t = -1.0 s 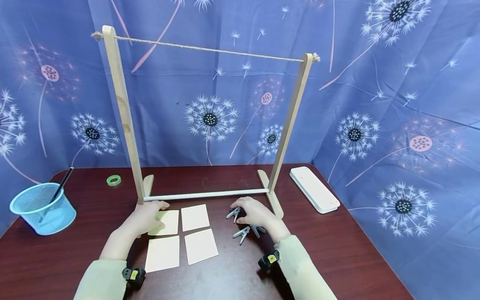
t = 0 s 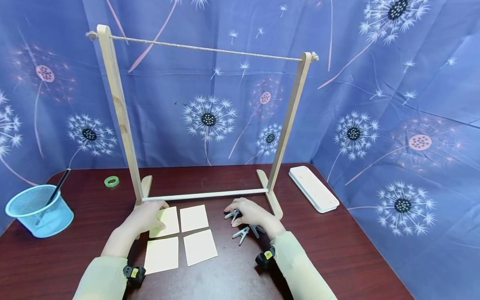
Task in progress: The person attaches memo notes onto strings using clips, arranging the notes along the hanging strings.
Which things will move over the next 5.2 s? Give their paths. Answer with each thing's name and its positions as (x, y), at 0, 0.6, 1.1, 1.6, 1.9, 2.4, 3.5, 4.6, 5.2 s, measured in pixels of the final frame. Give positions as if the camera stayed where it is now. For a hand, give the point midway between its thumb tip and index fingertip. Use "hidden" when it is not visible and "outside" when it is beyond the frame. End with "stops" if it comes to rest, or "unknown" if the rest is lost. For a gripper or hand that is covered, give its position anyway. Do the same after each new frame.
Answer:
yellow memo note: (166, 222) (165, 220) (166, 216) (176, 206) (177, 202) (179, 198) (165, 161) (145, 76) (140, 73)
gray clothespin clip: (233, 214) (232, 210) (231, 207) (229, 203) (228, 205) (226, 202) (206, 147) (148, 14) (138, 19)
left hand: (169, 219) (168, 214) (169, 209) (172, 204) (172, 199) (172, 196) (155, 157) (128, 67) (122, 62)
right hand: (230, 219) (229, 213) (228, 207) (228, 206) (229, 207) (226, 203) (208, 146) (144, 4) (136, 6)

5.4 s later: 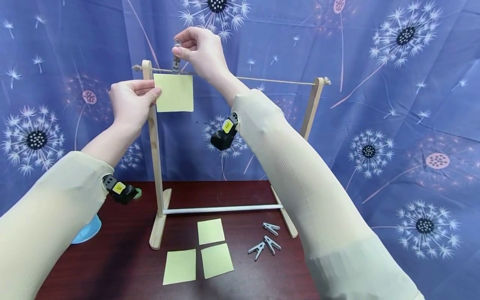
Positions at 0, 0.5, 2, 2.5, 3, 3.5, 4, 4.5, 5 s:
gray clothespin clip: (177, 57) (178, 59) (176, 72) (175, 71) stops
left hand: (161, 85) (164, 84) (165, 85) (164, 85) (165, 84) (164, 86) (168, 105) (183, 142) (204, 194)
right hand: (176, 46) (176, 48) (174, 59) (173, 59) (176, 56) (189, 53) (214, 80) (239, 142) (258, 187)

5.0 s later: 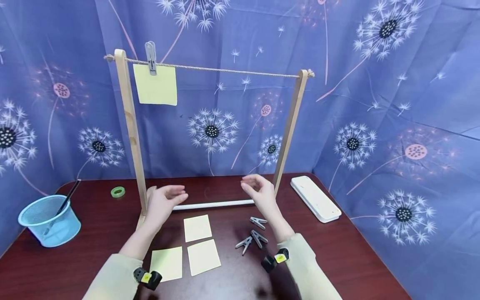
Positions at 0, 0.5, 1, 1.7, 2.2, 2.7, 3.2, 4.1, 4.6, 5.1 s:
yellow memo note: (197, 228) (197, 228) (197, 228) (197, 228) (198, 227) (197, 226) (194, 226) (195, 218) (197, 214) (197, 210)
gray clothespin clip: (258, 222) (258, 222) (258, 222) (258, 222) (258, 221) (258, 221) (256, 215) (258, 205) stops
left hand: (188, 190) (194, 211) (195, 222) (193, 228) (193, 228) (193, 229) (190, 225) (193, 215) (193, 213) (195, 212)
right hand: (243, 181) (258, 201) (262, 213) (262, 223) (262, 224) (263, 225) (261, 217) (265, 205) stops

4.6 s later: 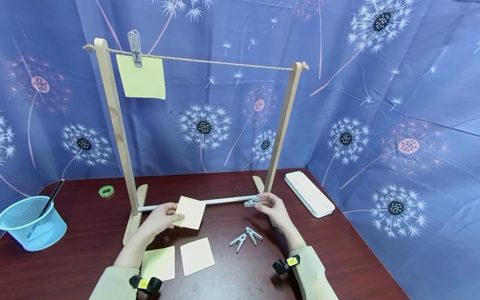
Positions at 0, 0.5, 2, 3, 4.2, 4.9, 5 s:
yellow memo note: (189, 212) (189, 209) (189, 210) (193, 201) (197, 167) (191, 120) (190, 115)
gray clothespin clip: (252, 203) (253, 203) (252, 204) (249, 201) (245, 154) (225, 93) (221, 82)
left hand: (185, 212) (187, 211) (185, 205) (187, 201) (190, 165) (182, 118) (180, 112)
right hand: (259, 201) (258, 202) (255, 202) (253, 198) (248, 149) (229, 87) (225, 76)

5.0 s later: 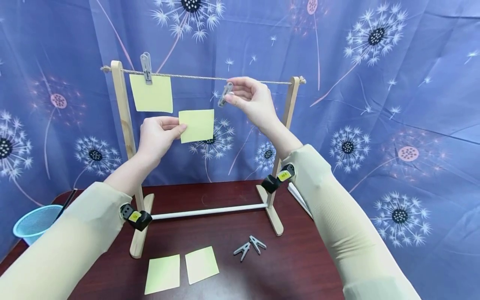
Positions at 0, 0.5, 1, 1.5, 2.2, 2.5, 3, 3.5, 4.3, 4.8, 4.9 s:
yellow memo note: (197, 126) (194, 107) (192, 98) stops
gray clothespin clip: (225, 94) (206, 65) (195, 59) (195, 65) (194, 74) (190, 74) stops
left hand: (187, 123) (184, 102) (181, 94) (180, 93) (181, 93) (180, 92) (180, 92) (180, 92) (182, 97) (175, 106) (176, 112)
right hand: (229, 89) (207, 57) (194, 49) (195, 54) (195, 62) (190, 63) (189, 62) (190, 62) (194, 61) (209, 68) (215, 76)

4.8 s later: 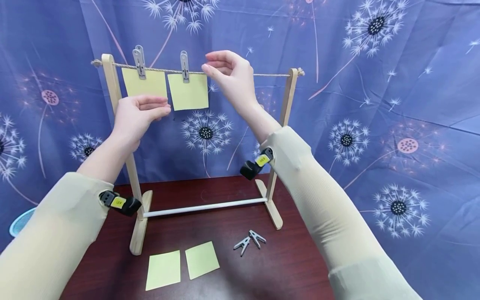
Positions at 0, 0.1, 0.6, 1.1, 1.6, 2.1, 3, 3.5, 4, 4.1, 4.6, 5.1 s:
left hand: (172, 103) (173, 110) (176, 160) (175, 209) (179, 229) (180, 249) (178, 262) (177, 262) (174, 258) stops
right hand: (207, 62) (214, 70) (245, 133) (262, 187) (264, 211) (261, 224) (260, 241) (262, 243) (262, 237) stops

